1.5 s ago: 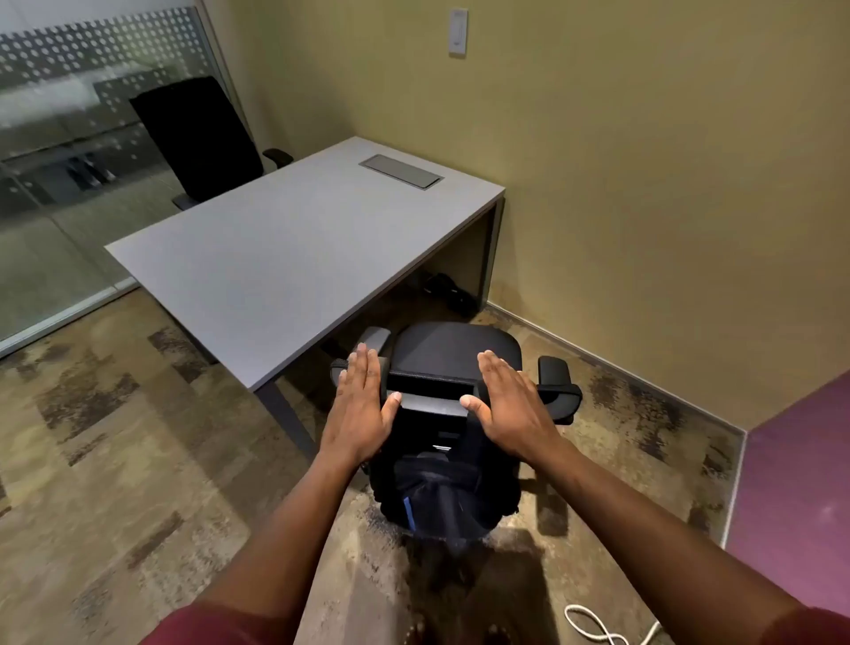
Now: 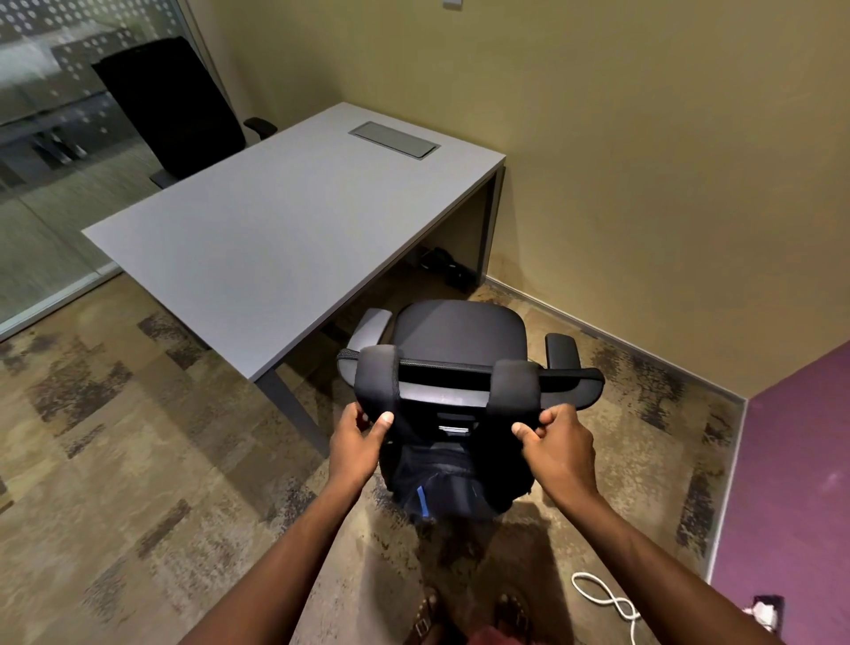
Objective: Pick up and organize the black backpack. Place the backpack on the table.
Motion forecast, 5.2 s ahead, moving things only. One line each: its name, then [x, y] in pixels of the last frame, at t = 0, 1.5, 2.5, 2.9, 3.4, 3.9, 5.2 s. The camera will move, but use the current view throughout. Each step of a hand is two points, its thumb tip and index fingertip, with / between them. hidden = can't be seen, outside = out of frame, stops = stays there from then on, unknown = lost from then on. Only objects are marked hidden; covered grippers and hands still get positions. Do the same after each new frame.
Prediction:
black backpack: [454, 465] [571, 472] [551, 491] [528, 488] [633, 489] [849, 494] outside
left hand: [383, 414]/[375, 414] [452, 304]/[445, 332] [381, 342]/[354, 362] [361, 345]/[341, 368] [494, 331]/[488, 336] [800, 420]/[774, 338] outside
right hand: [516, 428]/[540, 426] [689, 327]/[684, 320] [636, 334]/[635, 347] [629, 337]/[626, 350] [738, 314]/[734, 315] outside outside

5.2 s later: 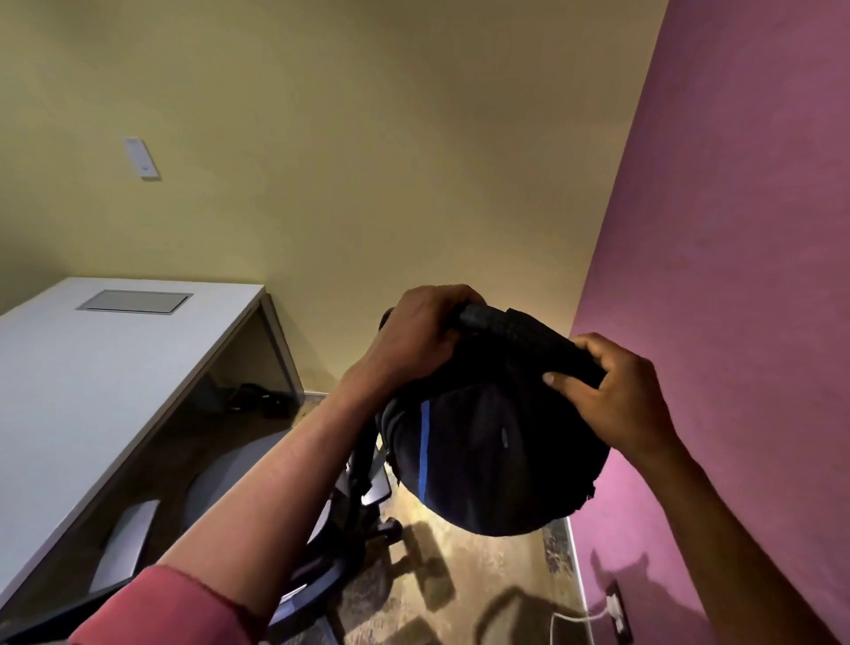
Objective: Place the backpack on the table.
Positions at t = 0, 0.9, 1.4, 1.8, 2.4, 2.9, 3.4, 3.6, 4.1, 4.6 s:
black backpack: [491, 432] [455, 338] [416, 266] [403, 242] [351, 230] [274, 225] [210, 208] [194, 209] [184, 218] [182, 224]
left hand: [452, 327]/[479, 311] [407, 283]/[393, 274] [378, 225]/[367, 217] [364, 206]/[353, 199] [316, 197]/[301, 196] [231, 188]/[223, 189] [167, 165]/[161, 164] [162, 165]/[154, 163] [167, 182]/[152, 181] [163, 176]/[151, 187]
right hand: [544, 374]/[553, 350] [487, 272]/[486, 257] [441, 217]/[438, 204] [416, 196]/[412, 185] [352, 186]/[341, 177] [269, 174]/[255, 166] [187, 159]/[195, 168] [163, 157]/[165, 170] [166, 173]/[167, 180] [196, 222]/[193, 194]

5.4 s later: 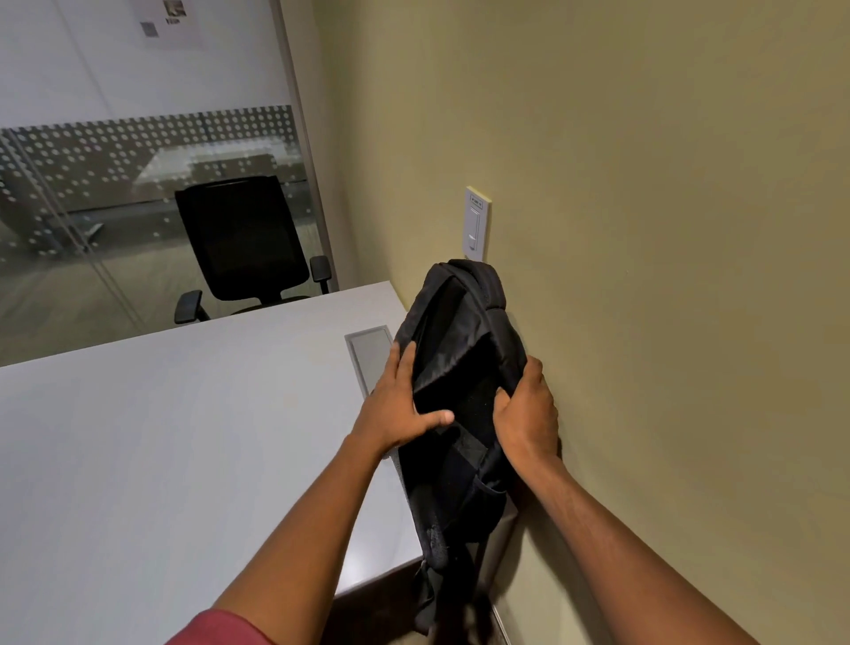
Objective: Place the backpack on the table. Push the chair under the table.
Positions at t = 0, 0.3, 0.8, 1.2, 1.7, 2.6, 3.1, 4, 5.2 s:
left hand: [446, 412]/[414, 358] [364, 379]/[369, 356] [461, 432]/[421, 372] [476, 431]/[445, 375] [463, 444]/[422, 380] [398, 586]/[347, 495] outside unknown
right hand: [501, 389]/[526, 362] [506, 384]/[531, 361] [505, 389]/[535, 365] [513, 399]/[540, 378] [508, 405]/[546, 376] [471, 557]/[506, 489] outside unknown

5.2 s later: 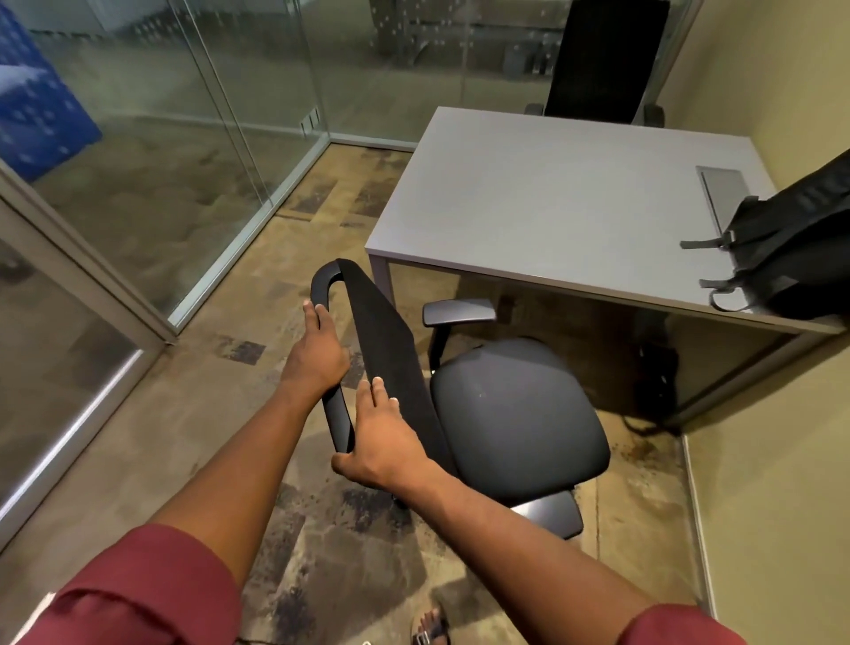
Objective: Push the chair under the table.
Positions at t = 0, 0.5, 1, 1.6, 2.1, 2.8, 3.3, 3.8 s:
black office chair: [458, 419] [475, 413] [509, 388] [584, 368] [629, 352] [646, 330] [639, 304] [613, 287]
left hand: [339, 347]/[316, 305] [354, 353]/[326, 313] [414, 358]/[375, 320] [513, 346]/[470, 309] [579, 335]/[557, 307] [637, 308]/[584, 278] [589, 293]/[601, 263] [569, 275]/[582, 241]
right hand: [336, 461]/[364, 381] [366, 469]/[385, 386] [448, 450]/[454, 370] [561, 426]/[552, 351] [622, 398]/[613, 342] [703, 353]/[664, 311] [724, 296]/[688, 275] [693, 298]/[667, 263]

